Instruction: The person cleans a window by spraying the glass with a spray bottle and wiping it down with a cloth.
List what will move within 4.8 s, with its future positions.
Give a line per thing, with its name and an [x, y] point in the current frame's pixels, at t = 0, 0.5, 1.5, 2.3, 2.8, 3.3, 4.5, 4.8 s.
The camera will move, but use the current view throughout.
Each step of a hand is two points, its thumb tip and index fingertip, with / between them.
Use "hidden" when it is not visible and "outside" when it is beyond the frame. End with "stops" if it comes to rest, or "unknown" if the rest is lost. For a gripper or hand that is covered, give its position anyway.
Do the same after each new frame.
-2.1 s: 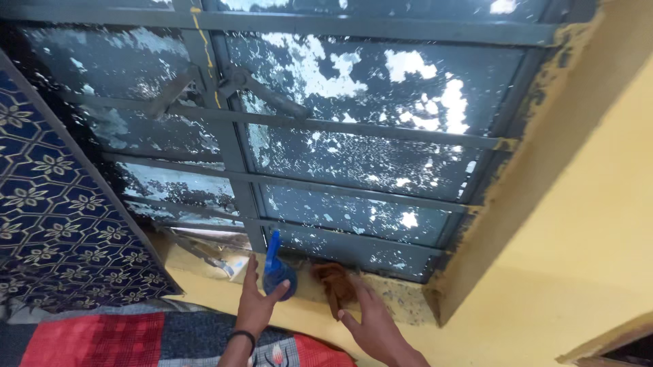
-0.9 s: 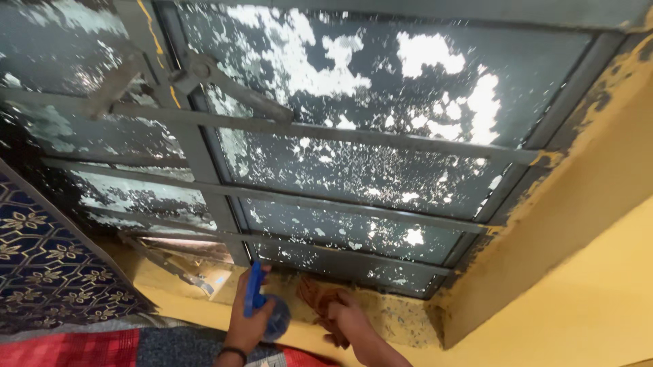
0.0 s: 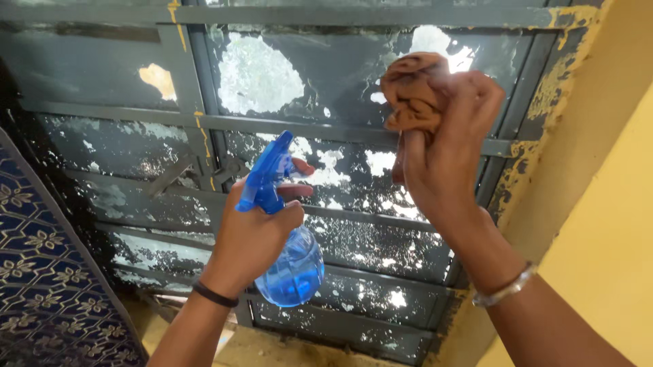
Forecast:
blue spray bottle: [284, 234] [274, 216] [240, 202] [170, 246] [156, 250] [158, 237] [120, 196] [130, 198]
orange-brown cloth: [413, 94] [362, 94] [291, 77] [294, 91] [251, 139] [216, 135] [228, 62] [207, 101]
left hand: [292, 214]/[304, 175] [289, 186]/[291, 123] [250, 161]/[246, 108] [185, 224]/[191, 174] [169, 227]/[181, 193] [163, 243]/[184, 180] [123, 159]/[137, 137] [131, 157]/[147, 135]
right hand: [426, 124]/[441, 85] [382, 111]/[373, 84] [309, 100]/[295, 85] [301, 108]/[300, 76] [273, 153]/[251, 136] [225, 158]/[199, 120] [235, 86]/[224, 57] [227, 131]/[206, 97]

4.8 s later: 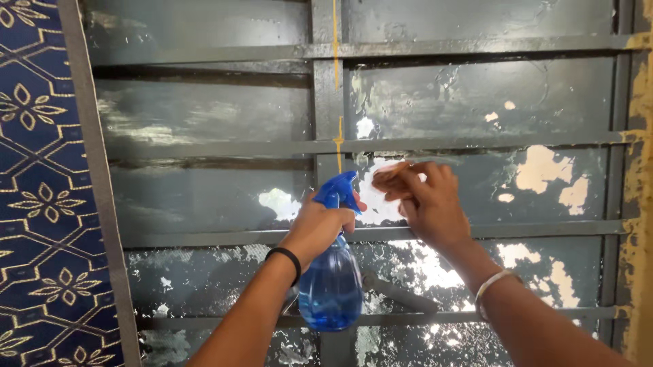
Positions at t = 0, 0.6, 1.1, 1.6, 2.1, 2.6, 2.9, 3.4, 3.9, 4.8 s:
blue spray bottle: [331, 257] [322, 245] [315, 233] [318, 232] stops
orange-brown cloth: [393, 179] [403, 151] [369, 175] [373, 168] [402, 143] [407, 136] [393, 149] [399, 143] [414, 132] [414, 137]
left hand: [350, 217]/[358, 201] [336, 215]/[351, 193] [333, 203]/[343, 184] [334, 197]/[346, 184] [334, 199]/[349, 186] stops
right hand: [405, 201]/[399, 176] [409, 170]/[391, 150] [386, 188]/[374, 168] [393, 181]/[380, 162] [407, 160]/[393, 150] [411, 155]/[412, 134] [399, 171]/[397, 140] [408, 160]/[404, 140] [415, 153]/[411, 138] [413, 151]/[413, 137]

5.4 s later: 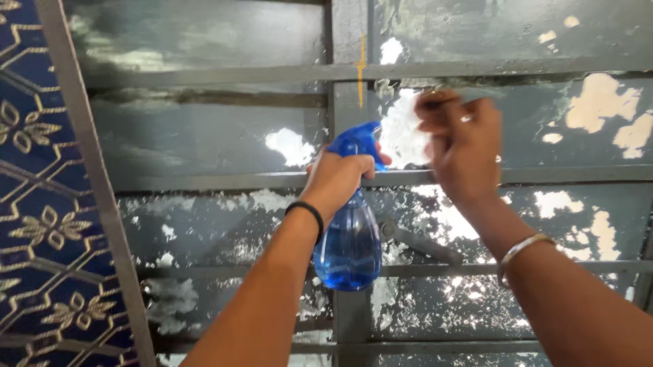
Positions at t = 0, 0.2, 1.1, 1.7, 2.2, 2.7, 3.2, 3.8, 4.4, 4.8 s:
blue spray bottle: [349, 211] [345, 217] [290, 217] [281, 219] [288, 218] [295, 228] [302, 227] [303, 231] stops
orange-brown cloth: [436, 111] [392, 146] [346, 147] [364, 156] [360, 139] [359, 137] [356, 114] [361, 142] [358, 149] [357, 123]
left hand: [368, 173]/[380, 160] [360, 174]/[368, 156] [309, 168]/[323, 153] [298, 177]/[314, 161] [304, 173]/[314, 158] [315, 181]/[320, 175] [324, 176]/[323, 177] [318, 182]/[323, 180] [324, 184]/[323, 181] [327, 179]/[323, 176]
right hand: [433, 139]/[426, 118] [406, 162]/[395, 132] [353, 169]/[346, 142] [377, 177]/[357, 148] [372, 158]/[362, 125] [370, 156]/[361, 126] [368, 131]/[360, 100] [373, 152]/[357, 132] [368, 165]/[353, 143] [365, 145]/[356, 114]

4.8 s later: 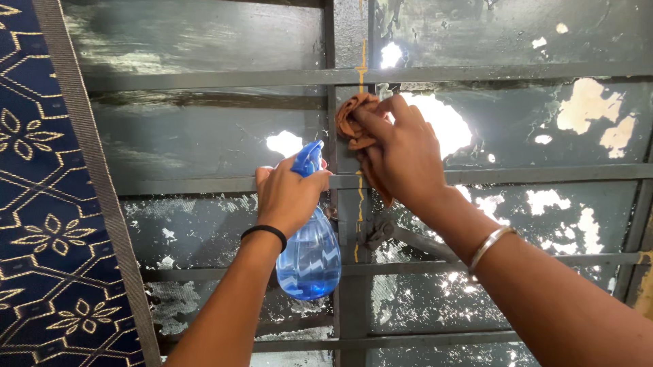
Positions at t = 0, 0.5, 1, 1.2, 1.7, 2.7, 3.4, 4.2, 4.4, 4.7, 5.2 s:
blue spray bottle: [308, 226] [308, 229] [308, 229] [308, 218] [305, 218] [312, 214] stops
orange-brown cloth: [358, 122] [358, 114] [350, 129] [349, 147] [357, 136] [356, 142] [350, 166] [344, 136] [346, 134] [350, 127] [348, 143]
right hand: [366, 144]/[357, 113] [366, 136]/[359, 101] [359, 151]/[349, 116] [358, 172]/[349, 147] [363, 155]/[357, 125] [361, 162]/[354, 129] [377, 185]/[358, 154] [363, 155]/[351, 131] [354, 154]/[356, 139] [368, 145]/[362, 115] [362, 159]/[356, 129]

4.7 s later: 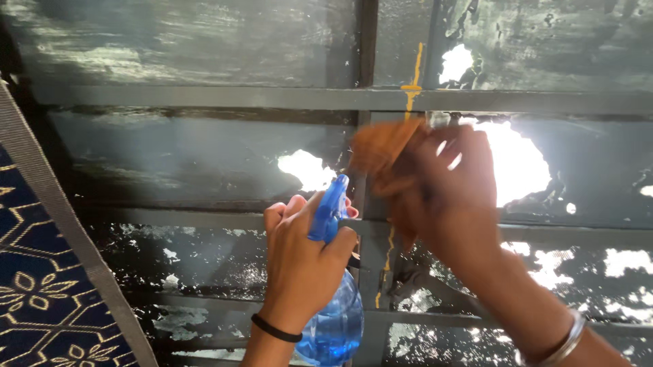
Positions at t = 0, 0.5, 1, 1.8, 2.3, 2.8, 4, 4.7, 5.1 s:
blue spray bottle: [331, 279] [332, 278] [333, 279] [334, 280] [334, 283] [336, 283] [333, 278] [431, 288] [463, 287]
orange-brown cloth: [386, 154] [381, 179] [381, 168] [369, 158] [372, 187] [375, 198] [436, 209] [511, 222] [551, 229]
left hand: [349, 233]/[350, 206] [350, 231]/[353, 212] [349, 231]/[349, 212] [347, 232]/[351, 215] [350, 232]/[352, 214] [349, 233]/[344, 213] [340, 229]/[349, 211] [445, 252]/[460, 219] [485, 246]/[487, 218]
right hand: [409, 179]/[405, 141] [398, 199]/[394, 164] [394, 191]/[399, 158] [393, 178]/[380, 158] [387, 210]/[383, 177] [385, 227]/[385, 182] [446, 235]/[454, 201] [510, 240]/[524, 214] [549, 251]/[564, 230]

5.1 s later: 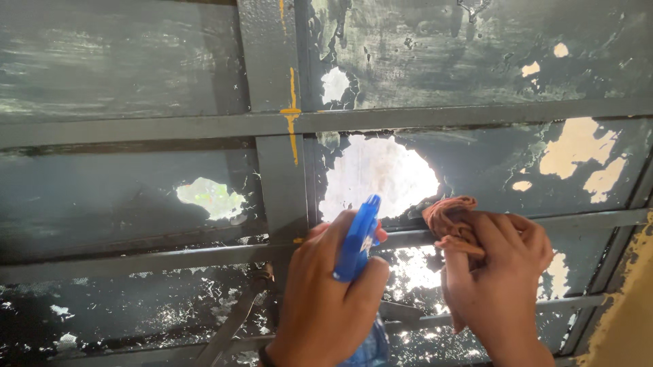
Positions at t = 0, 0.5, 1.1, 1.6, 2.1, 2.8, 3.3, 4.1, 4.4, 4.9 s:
blue spray bottle: [357, 301] [375, 289] [376, 295] [371, 286] [379, 275] [377, 272] [373, 276] [381, 282] [380, 284] [385, 287]
orange-brown cloth: [452, 224] [448, 225] [465, 225] [458, 212] [424, 208] [423, 207] [421, 212] [498, 206] [459, 208] [507, 200]
left hand: [375, 256]/[377, 228] [391, 238]/[382, 233] [393, 239]/[374, 234] [401, 243]/[374, 226] [399, 234]/[378, 228] [396, 234]/[382, 212] [403, 232]/[379, 218] [401, 242]/[387, 221] [401, 244]/[382, 218] [407, 239]/[380, 228]
right hand: [452, 245]/[462, 224] [448, 245]/[456, 221] [475, 235]/[464, 216] [465, 231]/[452, 221] [431, 221]/[429, 205] [431, 220]/[425, 214] [435, 239]/[430, 213] [498, 224]/[498, 206] [463, 230]/[465, 212] [511, 222]/[515, 200]

